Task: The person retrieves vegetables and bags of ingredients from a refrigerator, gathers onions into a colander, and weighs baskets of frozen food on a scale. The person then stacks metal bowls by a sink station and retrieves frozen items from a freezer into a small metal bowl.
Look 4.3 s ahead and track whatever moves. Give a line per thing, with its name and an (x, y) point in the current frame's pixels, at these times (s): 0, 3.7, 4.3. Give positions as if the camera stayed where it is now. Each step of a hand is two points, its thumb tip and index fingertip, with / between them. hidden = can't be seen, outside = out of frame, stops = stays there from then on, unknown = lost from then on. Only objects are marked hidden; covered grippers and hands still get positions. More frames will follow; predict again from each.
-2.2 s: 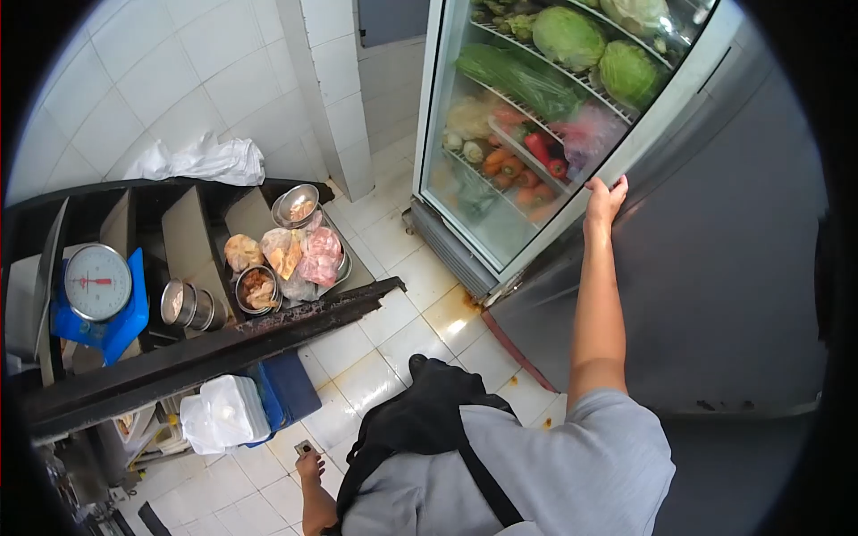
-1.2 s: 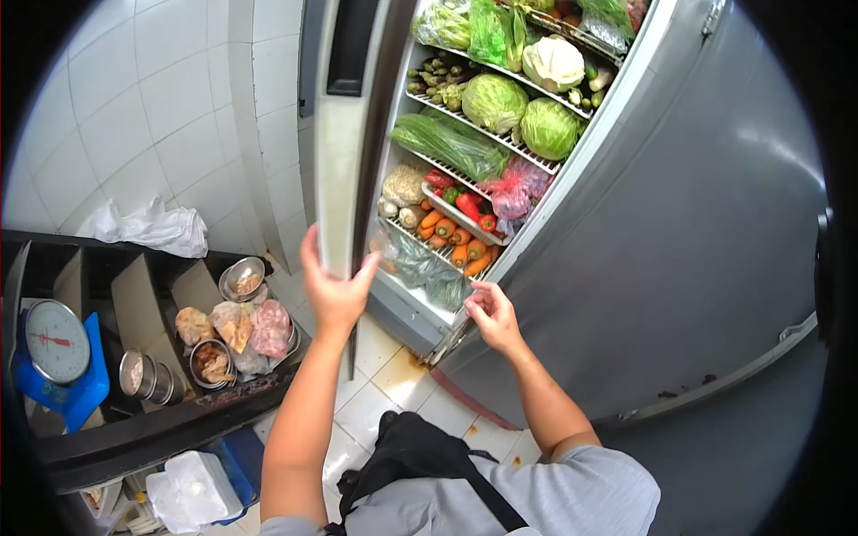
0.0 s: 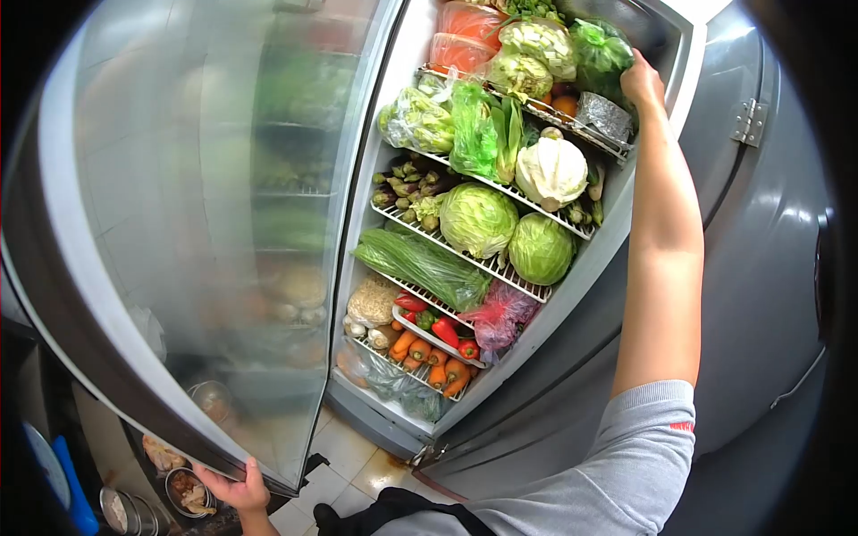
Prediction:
glass refrigerator door: (201, 228) (419, 414) (419, 414)
steel colander: (603, 118) hidden (490, 161)
bag of leafy greens: (601, 56) (639, 133) (361, 503)
clear bag of tomatoes: (560, 102) (569, 125) hidden
left hand: (243, 461)/(198, 444) (549, 86)/(526, 72) (492, 143)/(502, 133)
right hand: (634, 64)/(632, 44) (607, 75)/(604, 79) (566, 192)/(551, 175)

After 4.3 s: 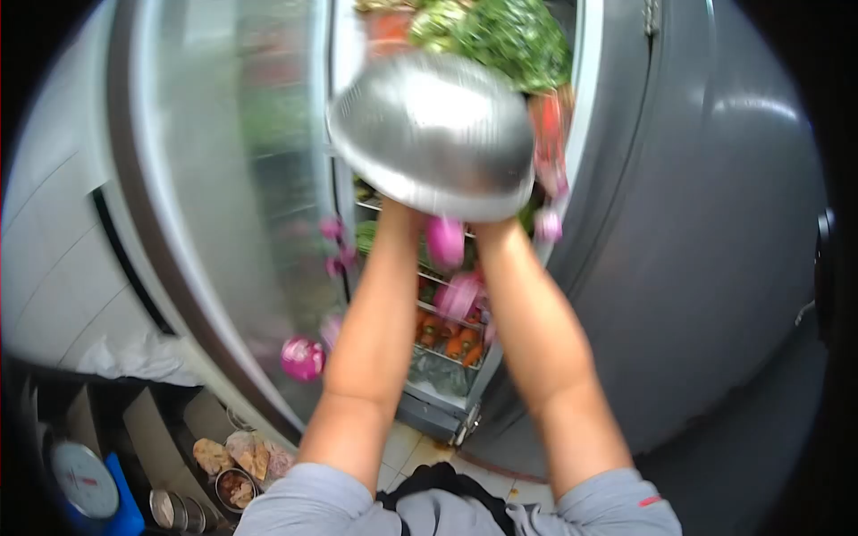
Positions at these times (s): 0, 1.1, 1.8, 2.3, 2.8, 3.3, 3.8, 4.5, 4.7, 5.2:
steel colander: (432, 137) outside outside outside outside (405, 523) (431, 507) (419, 511) (418, 508) (450, 497)
clear bag of tomatoes: hidden hidden hidden outside outside outside (461, 531) (470, 535) (470, 532) (470, 525)
left hand: (382, 122)/(401, 111) outside outside outside outside outside (393, 471)/(373, 476) (437, 424)/(416, 431) (441, 417)/(420, 422) (434, 417)/(421, 425)
right hand: (482, 140)/(471, 130) outside outside outside outside (444, 532)/outside (455, 527)/(455, 530) (459, 534)/outside (460, 531)/outside (463, 524)/(463, 529)

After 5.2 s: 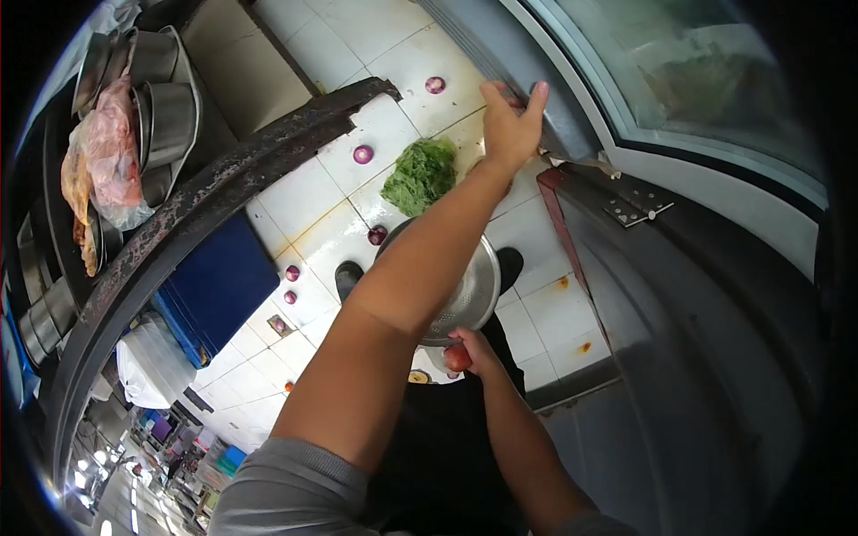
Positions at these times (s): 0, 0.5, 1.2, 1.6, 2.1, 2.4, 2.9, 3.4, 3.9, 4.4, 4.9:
steel colander: (463, 284) (464, 287) (458, 287) (458, 285) (457, 281) (454, 270) (436, 255) (420, 248) stops
grey louvered fridge panel: (516, 60) (508, 59) (492, 47) (499, 54) (469, 76) (416, 67) (397, 75) (411, 81) (449, 49) (480, 63) (499, 68)
clear bag of tomatoes: (456, 358) (454, 358) (457, 357) (456, 357) (459, 356) (487, 330) (473, 236) (475, 245) stops
left hand: (549, 86)/(503, 85) (578, 88)/(498, 72) (497, 45)/(465, 69) (543, 61)/(510, 61) (497, 86)/(482, 89) (464, 94)/(446, 89) (423, 105)/(422, 94) (440, 119)/(436, 105) (514, 92)/(487, 72) (497, 62)/(439, 26) (506, 68)/(444, 28)
right hand: (453, 329)/(448, 334) (450, 329)/(446, 333) (451, 329)/(447, 330) (452, 328)/(446, 330) (452, 329)/(449, 330) (466, 304)/(464, 304) (446, 261)/(447, 248) (477, 166)/(488, 143) (522, 162)/(507, 133) (523, 157)/(531, 125) (529, 184)/(580, 171)

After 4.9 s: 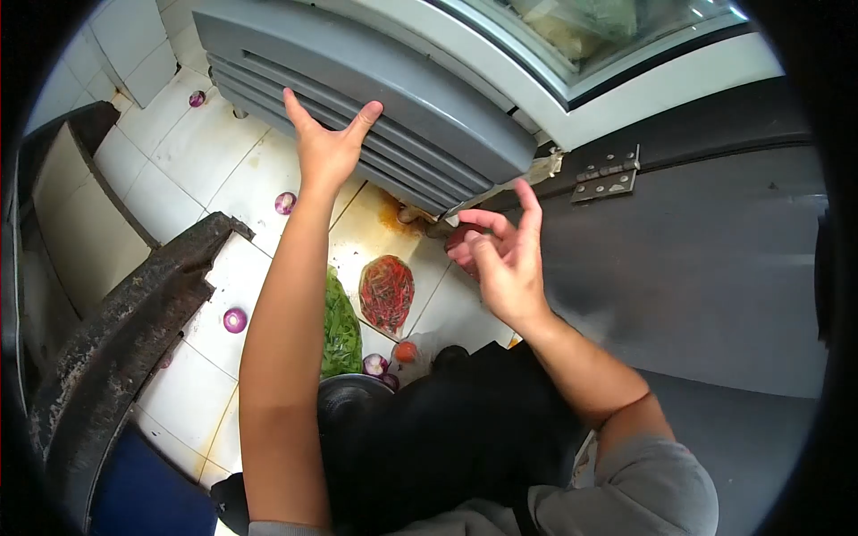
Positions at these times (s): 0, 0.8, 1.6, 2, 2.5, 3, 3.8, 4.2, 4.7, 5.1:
grey louvered fridge panel: (369, 114) (367, 103) (351, 114) (357, 110) (359, 99) (356, 103) (432, 163) stops
bag of leafy greens: (339, 328) (339, 328) (339, 328) (339, 328) (339, 328) (339, 328) (339, 328) (339, 328) (296, 305) hidden
left hand: (381, 105)/(289, 96) (406, 61)/(352, 102) (315, 62)/(298, 107) (330, 50)/(279, 88) (325, 42)/(271, 77) (338, 49)/(296, 76) (292, 384)/(284, 362) (263, 427)/(240, 408) outside outside
right hand: (473, 231)/(516, 185) (463, 202)/(448, 199) (424, 234)/(470, 222) (422, 208)/(478, 199) (437, 176)/(476, 183) (446, 204)/(493, 195) (456, 366)/(446, 346) (333, 333)/(332, 278) (301, 270)/(289, 235) unknown

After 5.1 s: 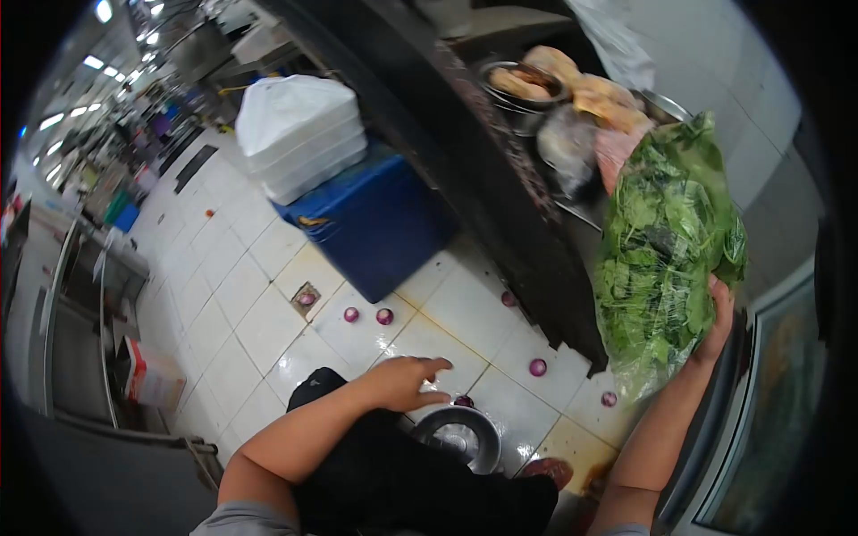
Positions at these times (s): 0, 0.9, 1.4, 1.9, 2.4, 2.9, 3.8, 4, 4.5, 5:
steel colander: (457, 440) (457, 440) (457, 440) (457, 440) (457, 440) (506, 401) (517, 394) stops
bag of leafy greens: (666, 255) hidden (502, 1) hidden hidden hidden hidden hidden hidden hidden
clear bag of tomatoes: (494, 493) (494, 493) (494, 493) (494, 493) (494, 493) (475, 496) (507, 427) (497, 385) (468, 488) (498, 476)
left hand: (446, 397)/(449, 364) (432, 401)/(445, 366) (403, 380)/(414, 345) unknown

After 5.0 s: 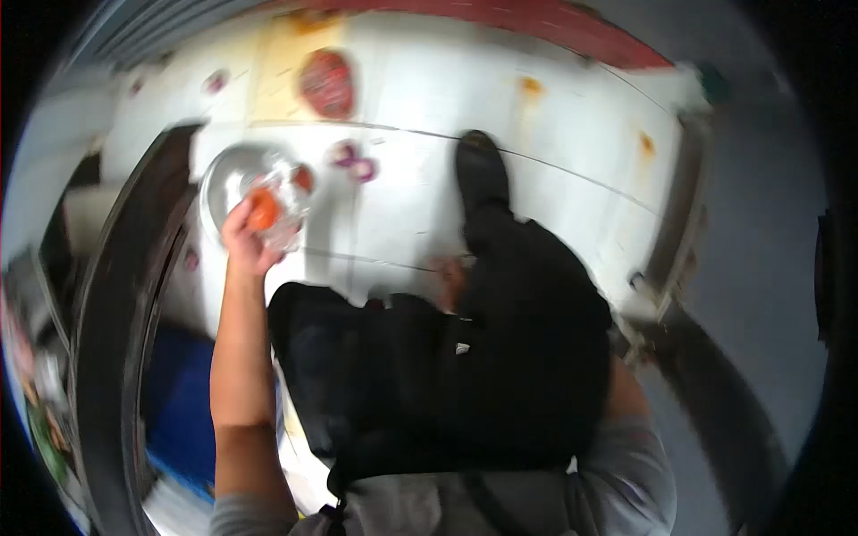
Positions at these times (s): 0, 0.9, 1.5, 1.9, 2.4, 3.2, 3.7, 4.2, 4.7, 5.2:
steel colander: (235, 188) (235, 188) (235, 188) (235, 188) (235, 188) (235, 188) (235, 188) (248, 202) stops
bag of red chilies: (327, 83) (327, 83) (324, 91) (324, 89) (244, 200) stops
clear bag of tomatoes: (277, 201) (265, 466) (338, 336) (346, 352) (335, 345) stops
dark red onion: (268, 264) (268, 264) (268, 264) (268, 264) (276, 258) (260, 235) stops
peeled red onion: (343, 154) (343, 154) (343, 154) (343, 154) (343, 154) (309, 157) (324, 261) hidden hidden hidden
peeled red onion: (281, 359) (281, 359) (281, 359) (281, 359) (281, 359) (281, 359) (265, 347) (205, 266) hidden hidden
small peeled red onion: (305, 384) (305, 384) (305, 384) (305, 384) (305, 384) (305, 384) (271, 342) (211, 273) hidden hidden
peeled red onion: hidden (372, 296) (215, 174) (215, 174) hidden hidden hidden hidden hidden hidden
left hand: (236, 202)/(260, 182) (258, 499)/(240, 467) (350, 339)/(336, 328) (344, 345)/(326, 324) (281, 252)/(261, 255) (284, 371)/(291, 386) (266, 334)/(262, 338) (200, 269)/(197, 263) (193, 265)/(180, 278) (198, 242)/(191, 248)
right hand: (502, 276)/(504, 259) (365, 307)/(359, 317) (284, 114)/(269, 89) (300, 98)/(294, 83) (275, 182)/(246, 160) (300, 173)/(283, 169) (323, 257)/(318, 277) (197, 210)/(193, 190) (251, 14)/(271, 0) (206, 57)/(206, 45)

